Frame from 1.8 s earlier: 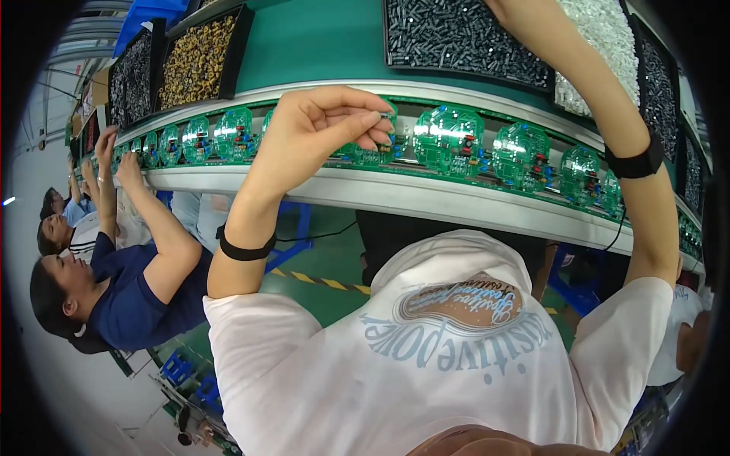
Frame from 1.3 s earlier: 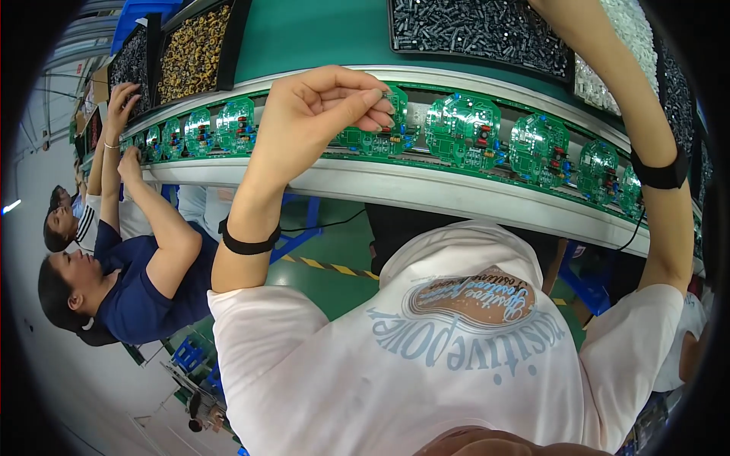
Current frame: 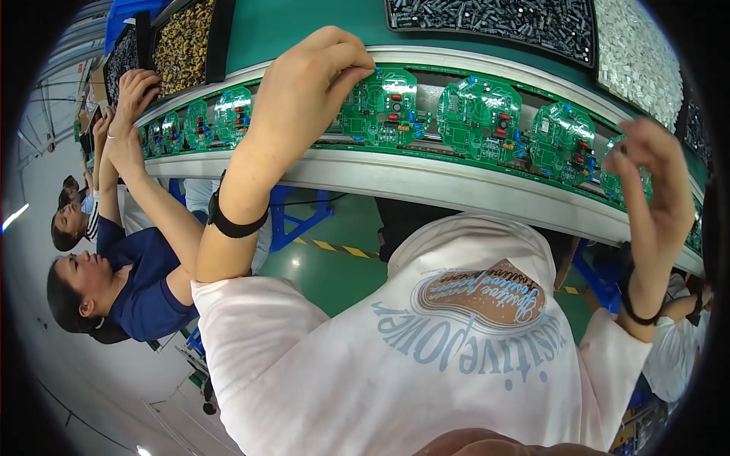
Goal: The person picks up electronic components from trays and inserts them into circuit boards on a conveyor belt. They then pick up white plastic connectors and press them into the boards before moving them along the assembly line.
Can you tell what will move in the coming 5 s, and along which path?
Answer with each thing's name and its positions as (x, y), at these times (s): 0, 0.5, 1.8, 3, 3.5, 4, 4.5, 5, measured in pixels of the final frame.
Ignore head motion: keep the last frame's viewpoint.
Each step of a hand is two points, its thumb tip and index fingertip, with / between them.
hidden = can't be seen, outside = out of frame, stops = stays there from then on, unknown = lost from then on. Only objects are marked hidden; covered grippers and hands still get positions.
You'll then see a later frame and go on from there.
small black capacitor: (623, 148) (588, 160) (568, 151) (512, 165) (487, 154) (489, 154) (491, 154) (512, 157)
small black capacitor: hidden hidden hidden hidden hidden (387, 100) (389, 122) (409, 138)
left hand: (360, 71)/(365, 61) (355, 76)/(361, 67) (373, 79)/(374, 73) unknown
right hand: (622, 159)/(620, 118) (588, 170)/(587, 147) (570, 161)/(565, 140) (520, 168)/(521, 160) (499, 161)/(496, 149) unknown

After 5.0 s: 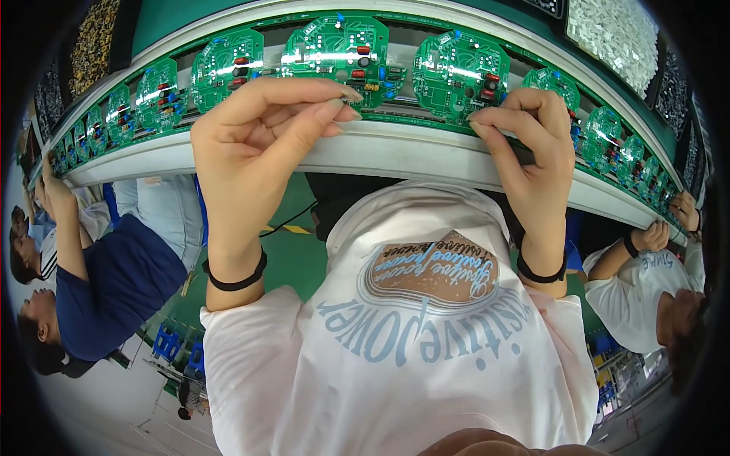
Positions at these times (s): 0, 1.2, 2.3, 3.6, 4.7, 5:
left hand: (324, 106)/(332, 81) (328, 114)/(330, 90) (306, 117)/(308, 108) (283, 119)/(280, 113) (244, 119)/(246, 107) (259, 109)/(258, 98)
right hand: (481, 127)/(484, 116) (477, 127)/(479, 117) (457, 132)/(458, 120) (413, 137)/(417, 126) (410, 141)/(414, 124) (415, 130)/(422, 115)

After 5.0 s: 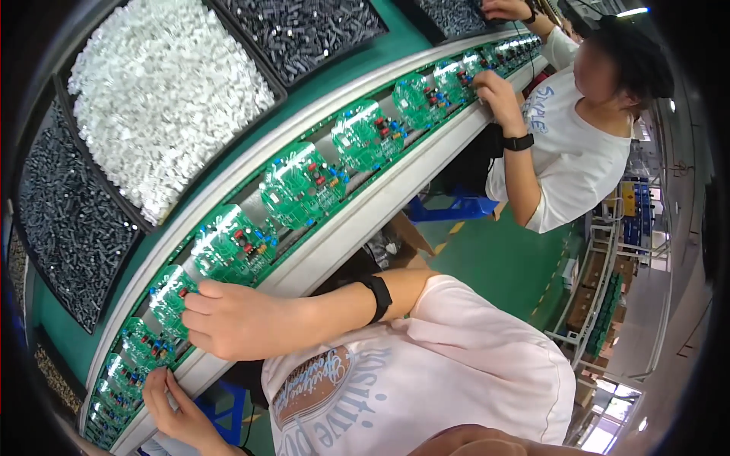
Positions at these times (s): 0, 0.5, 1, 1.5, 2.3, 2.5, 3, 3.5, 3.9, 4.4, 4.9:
left hand: (164, 378)/(159, 373) (169, 378)/(164, 373) (171, 379)/(168, 375) (175, 371)/(173, 368) (204, 338)/(199, 333) (211, 326)/(207, 322) (220, 309)/(217, 306) (238, 292)/(234, 289) (242, 295)/(234, 289) (203, 314)/(191, 309) (161, 104)/(161, 99)
right hand: (216, 339)/(210, 330) (223, 336)/(216, 329) (224, 343)/(217, 332) (230, 337)/(219, 328) (274, 281)/(264, 276) (284, 267)/(269, 261) (293, 246)/(288, 242) (310, 229)/(301, 225) (308, 208)/(291, 205) (222, 85)/(219, 73) (212, 75)/(212, 64)

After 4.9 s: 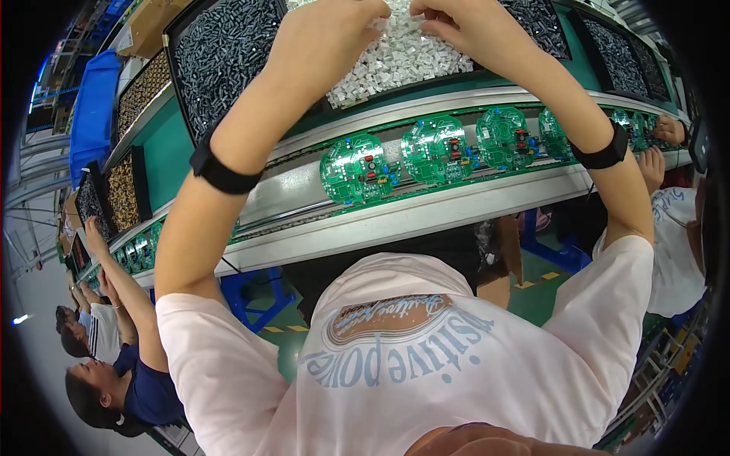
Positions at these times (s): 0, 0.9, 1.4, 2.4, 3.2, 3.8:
white plastic connector: hidden hidden (321, 128) (325, 173) hidden hidden
white plastic connector: hidden hidden (478, 112) (461, 166) hidden hidden
left hand: (371, 25)/(371, 22) outside (318, 132)/(325, 117) (320, 180)/(317, 170) (324, 179)/(325, 172) (318, 185)/(316, 172)
right hand: (422, 24)/(422, 15) (446, 3)/outside (484, 121)/(474, 104) (459, 169)/(451, 160) (457, 169)/(446, 154) (449, 172)/(443, 159)

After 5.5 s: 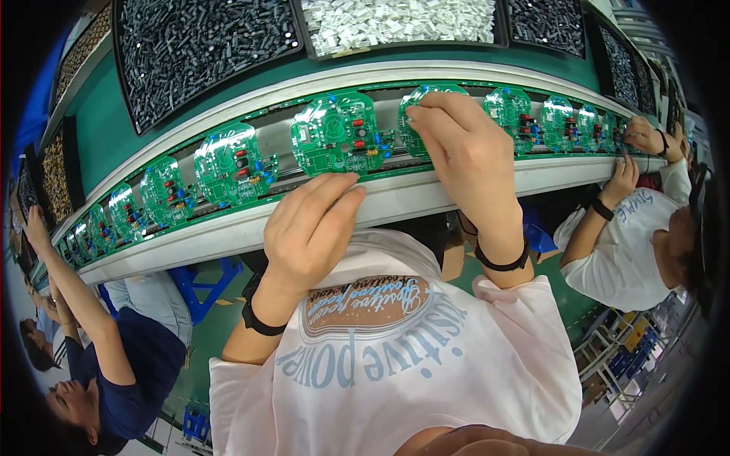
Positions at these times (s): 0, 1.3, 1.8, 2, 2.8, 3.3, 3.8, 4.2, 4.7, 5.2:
black cylindrical capacitor: hidden hidden (532, 119) (524, 123) (477, 115) (468, 115) (470, 118) stops
black cylindrical capacitor: hidden hidden hidden hidden hidden (350, 116) (354, 118) (355, 123) (363, 111) (382, 121)
left hand: (346, 199)/(357, 187) (465, 22)/(495, 19) outside outside (353, 123)/(381, 110) (332, 123)/(349, 108) (340, 122)/(349, 108) (341, 115)/(358, 112) (348, 117)/(361, 106) (367, 127)/(372, 115)
right hand: (419, 125)/(411, 108) (543, 15)/(545, 9) (537, 120)/(530, 107) (524, 127)/(516, 110) (488, 115)/(488, 103) (475, 118)/(475, 107) (476, 120)/(473, 108) (477, 122)/(476, 110) (497, 140)/(495, 125) (477, 145)/(482, 137)

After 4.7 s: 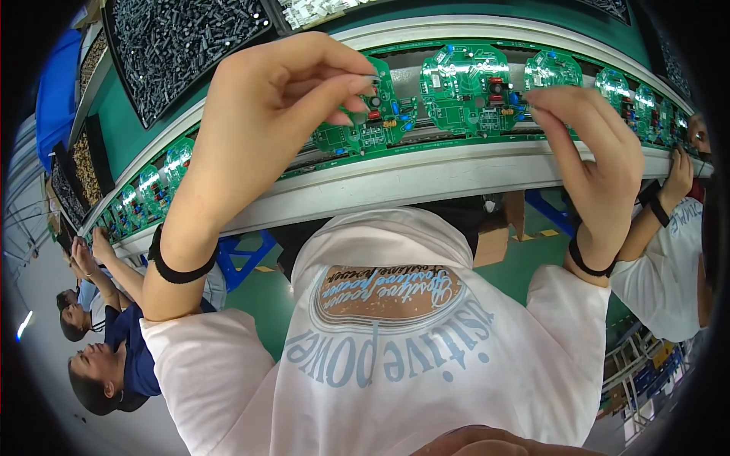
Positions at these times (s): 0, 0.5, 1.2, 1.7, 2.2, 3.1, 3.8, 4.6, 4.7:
black cylindrical capacitor: (373, 80) (395, 90) (398, 88) hidden hidden hidden hidden hidden hidden
left hand: (354, 87)/(370, 74) (377, 98)/(383, 84) (380, 93)/(380, 81) (381, 92)/(383, 81) (386, 96)/(388, 82) (386, 104)/(388, 94) outside outside (226, 14)/(227, 1)
right hand: (542, 115)/(537, 96) (518, 120)/(522, 110) (518, 114)/(522, 106) (521, 116)/(523, 105) (507, 136)/(498, 117) (493, 146)/(477, 125) (505, 130)/(491, 115) outside outside

